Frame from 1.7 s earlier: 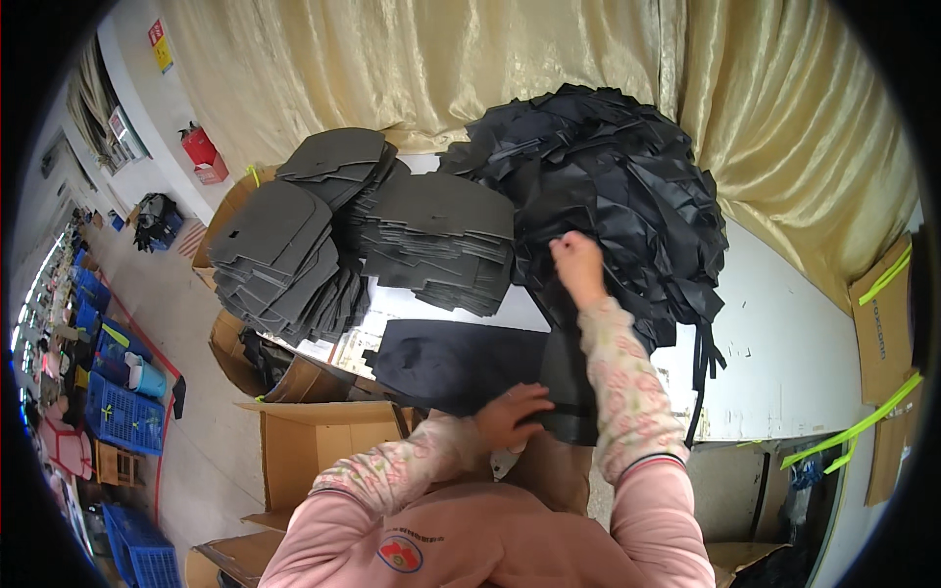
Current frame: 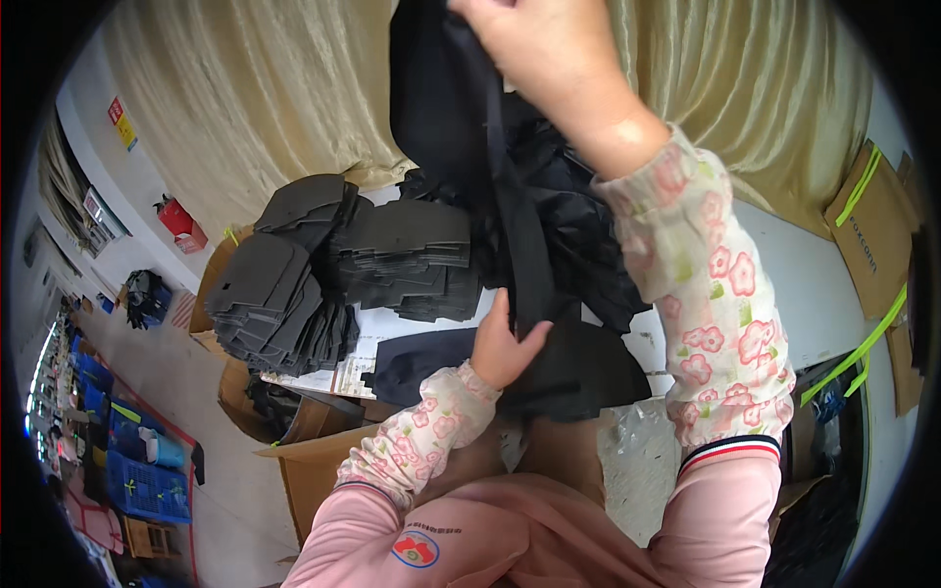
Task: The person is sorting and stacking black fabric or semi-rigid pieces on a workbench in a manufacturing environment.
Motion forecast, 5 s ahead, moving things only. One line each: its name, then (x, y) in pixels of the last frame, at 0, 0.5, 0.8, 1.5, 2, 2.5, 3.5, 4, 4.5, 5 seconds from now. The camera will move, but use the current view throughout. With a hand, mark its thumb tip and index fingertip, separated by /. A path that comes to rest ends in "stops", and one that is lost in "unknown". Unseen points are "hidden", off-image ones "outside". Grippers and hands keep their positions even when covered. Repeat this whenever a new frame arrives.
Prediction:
black fabric piece with strap: (463, 132) (515, 325) (520, 367) (479, 365) (472, 365) (472, 366) (444, 365) (486, 366) (476, 363) (476, 363)
dark gray foam panel: (407, 225) (407, 225) (407, 225) (407, 225) (418, 224) (463, 226) (530, 332) (581, 365) (569, 359) (566, 360)
left hand: (550, 324)/(524, 299) (381, 373)/(384, 361) (404, 399)/(409, 387) (424, 367)/(427, 348) (401, 267)/(399, 237) (426, 289)/(426, 260) (385, 337)/(376, 310) (364, 358)/(360, 346) (551, 398)/(565, 397) (566, 393)/(571, 386)
right hand: outside (658, 339)/(663, 328) (637, 384)/(645, 367) (511, 396)/(510, 332) (488, 331)/(474, 324) (477, 316)/(472, 314) (577, 349)/(578, 337) (620, 379)/(627, 366) (622, 370)/(625, 361) (619, 376)/(627, 358)

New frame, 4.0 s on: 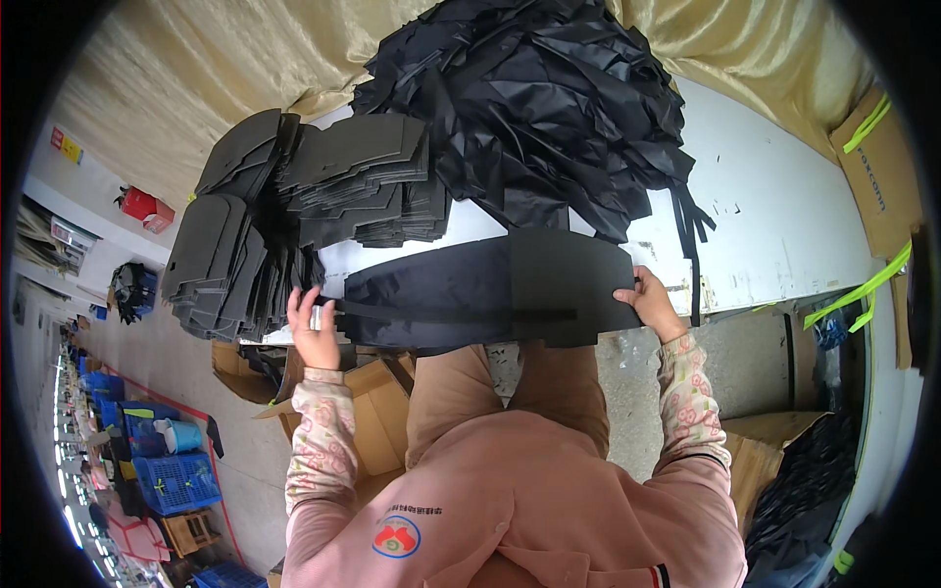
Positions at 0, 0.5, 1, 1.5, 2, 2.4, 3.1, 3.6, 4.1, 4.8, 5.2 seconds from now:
dark gray foam panel: (570, 285) (554, 284) (550, 285) (542, 283) (443, 323) (443, 323) (443, 323) (443, 323) hidden hidden hidden
black fabric piece with strap: hidden hidden hidden hidden (498, 182) (528, 211) (551, 216) (498, 207) (491, 293) (463, 298) (456, 301)
left hand: (327, 305)/(320, 293) (538, 325)/(555, 321) (556, 316)/(561, 307) (575, 383)/(583, 350) (541, 317)/(544, 287) (507, 227)/(508, 213) (488, 280)/(477, 266) (365, 261)/(356, 251) (381, 340)/(383, 325) (311, 294)/(317, 282) (406, 253)/(401, 209)
right hand: (616, 296)/(624, 280) (619, 287)/(621, 275) (616, 294)/(623, 273) (600, 256)/(606, 239) (513, 168)/(506, 153) (550, 292)/(536, 274) (622, 111)/(610, 104) (685, 176)/(660, 158) (631, 327)/(617, 309) (571, 364)/(555, 311) (457, 276)/(441, 247)

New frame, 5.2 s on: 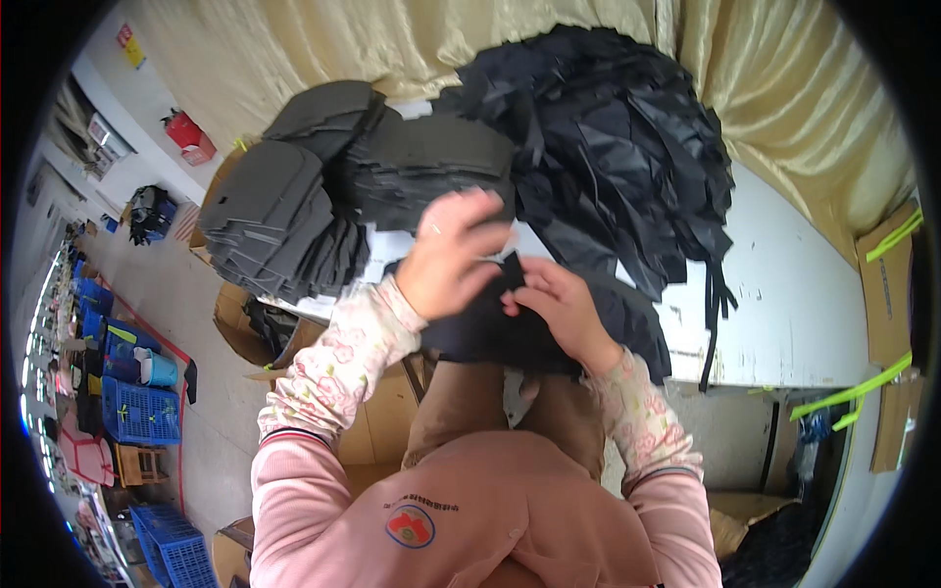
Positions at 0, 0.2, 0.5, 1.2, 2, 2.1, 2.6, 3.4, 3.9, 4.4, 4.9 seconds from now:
black fabric piece with strap: (507, 320) (495, 318) (501, 313) (508, 327) (454, 305) (473, 310) (491, 307) stops
dark gray foam panel: (438, 144) (438, 144) (451, 143) (549, 230) (556, 275) (570, 304) (600, 328) (601, 325) (600, 321) (604, 341) (604, 341)
black fabric piece with strap: hidden hidden hidden hidden hidden hidden hidden hidden hidden (612, 192) (646, 178)
left hand: (481, 263)/(494, 222) (423, 187)/(417, 139) (413, 189)/(412, 166) (482, 286)/(507, 252) (389, 270)/(384, 234) (350, 259)/(346, 240) (425, 317)/(428, 311) (577, 356)/(582, 353) (577, 407)/(601, 357) (570, 410)/(601, 360) (590, 309)/(589, 270)
right hand: (522, 298)/(512, 267) (527, 296)/(519, 283) (525, 301)/(520, 295) (505, 288)/(509, 287) (609, 317)/(607, 304) (617, 336)/(618, 327) (639, 359)/(642, 352) (645, 356)/(649, 347) (642, 310)/(651, 301) (626, 188)/(629, 183) (723, 171)/(718, 165)

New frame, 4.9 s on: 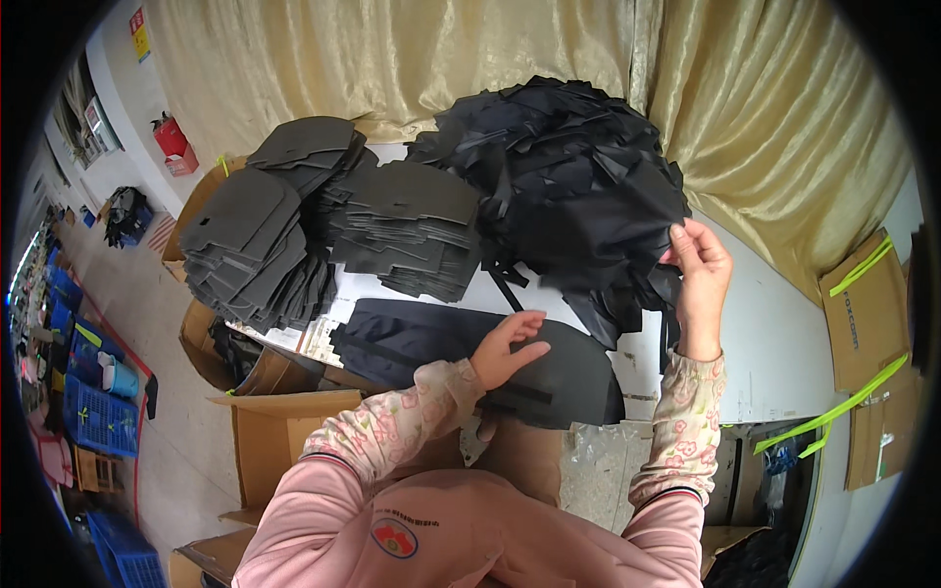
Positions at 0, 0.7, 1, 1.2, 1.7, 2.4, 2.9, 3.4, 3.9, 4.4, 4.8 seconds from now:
black fabric piece with strap: (603, 235) (644, 256) (606, 331) (595, 322) (580, 325) (610, 233) (498, 332) (472, 362) (457, 358) (449, 355) (441, 358)
dark gray foam panel: (413, 191) (413, 191) (413, 191) (413, 191) (413, 191) (413, 191) (413, 191) (413, 191) (413, 191) (420, 197) (440, 199)
left hand: (546, 356)/(546, 319) (587, 254)/(588, 234) (624, 284)/(637, 253) (619, 277)/(635, 239) (597, 285)/(608, 243) (452, 318)/(454, 305) (314, 336)/(333, 320) (348, 358)/(354, 343) (422, 347)/(428, 329) (393, 238)/(391, 211) (406, 256)/(411, 225)
right hand: (676, 228)/(672, 222) (720, 278)/(721, 278) (664, 281)/(680, 203) (658, 220)/(662, 196) (609, 225)/(595, 204) (803, 105)/(787, 101) (654, 374)/(648, 371) (562, 421)/(558, 386) (471, 387)/(474, 318) (467, 325)/(454, 322) (464, 303)/(463, 303)

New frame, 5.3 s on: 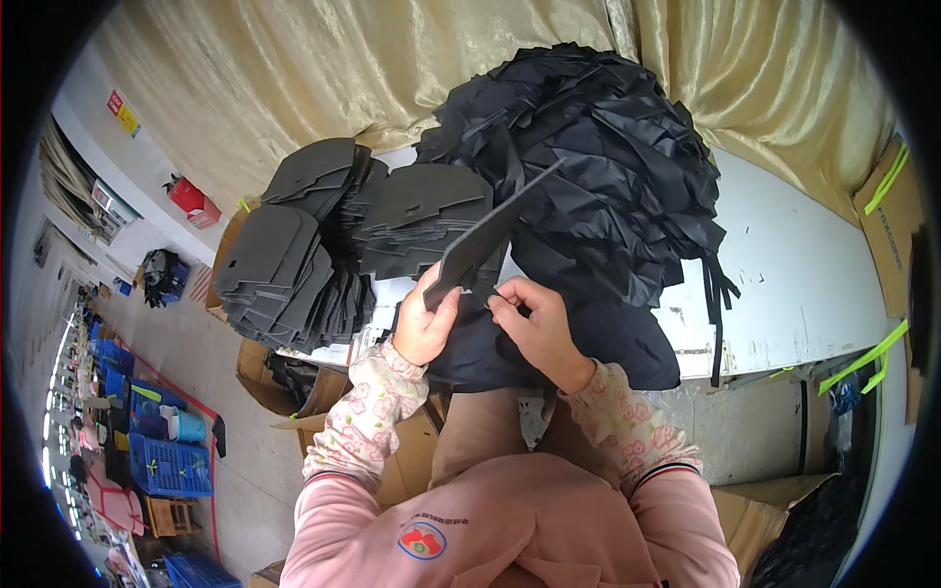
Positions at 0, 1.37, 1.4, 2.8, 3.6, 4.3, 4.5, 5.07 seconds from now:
dark gray foam panel: (485, 240) (600, 345) (600, 345) (594, 341) (597, 342) (607, 364) stops
black fabric piece with strap: hidden hidden hidden (576, 261) (576, 261) (586, 231) (580, 279) (558, 329)
left hand: (457, 296)/(457, 261) (385, 334)/(377, 326) (405, 339)/(397, 332) (592, 378)/(595, 371) (604, 436)/(614, 408) (595, 351)/(576, 284) (567, 301)/(563, 268) (518, 323)/(526, 285)
right hand: (494, 303)/(496, 304) (643, 354)/(649, 345) (643, 354)/(648, 345) (645, 351)/(653, 335) (655, 337)/(664, 327) (598, 225)/(612, 219) (579, 298)/(578, 285) (572, 302)/(559, 290)

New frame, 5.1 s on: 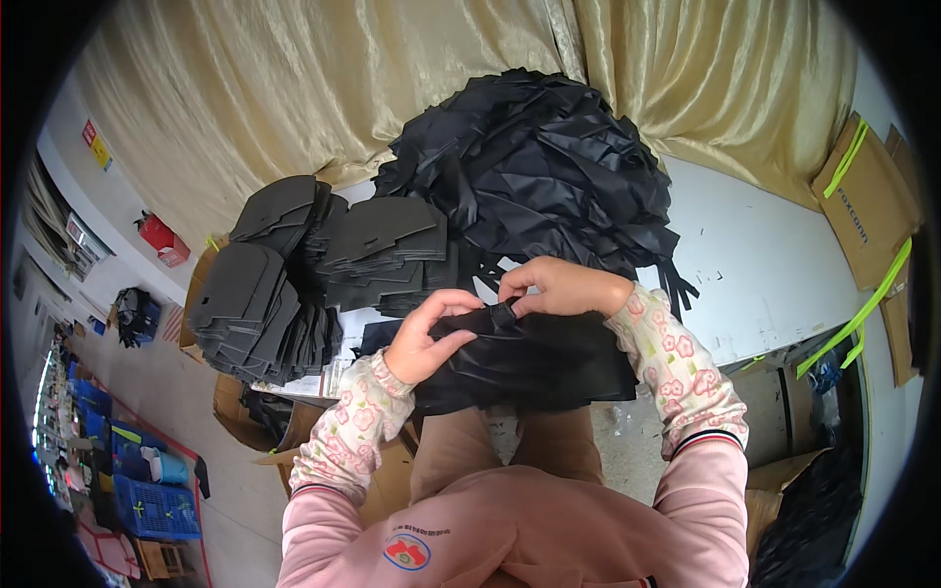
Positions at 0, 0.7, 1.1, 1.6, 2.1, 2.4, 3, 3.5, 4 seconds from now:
black fabric piece with strap: (515, 345) (522, 311) (481, 313) (488, 360) (464, 353) (469, 365) (474, 362) (477, 380) (417, 363)
dark gray foam panel: (379, 226) (379, 226) (379, 226) (379, 226) (379, 226) (379, 226) (421, 234) (500, 305) (511, 334)
left hand: (473, 342)/(477, 305) (471, 356)/(485, 334) (348, 316)/(345, 305) (379, 392)/(387, 379) (457, 407)/(463, 372) (433, 347)/(420, 345) (393, 280)/(395, 257) (436, 349)/(465, 320) (335, 331)/(325, 314)
right hand: (523, 317)/(510, 308) (581, 226)/(577, 223) (640, 253)/(635, 249) (606, 393)/(593, 376) (483, 347)/(472, 330) (454, 340)/(452, 348) (467, 327)/(471, 331) (492, 336)/(483, 314) (566, 345)/(567, 333)

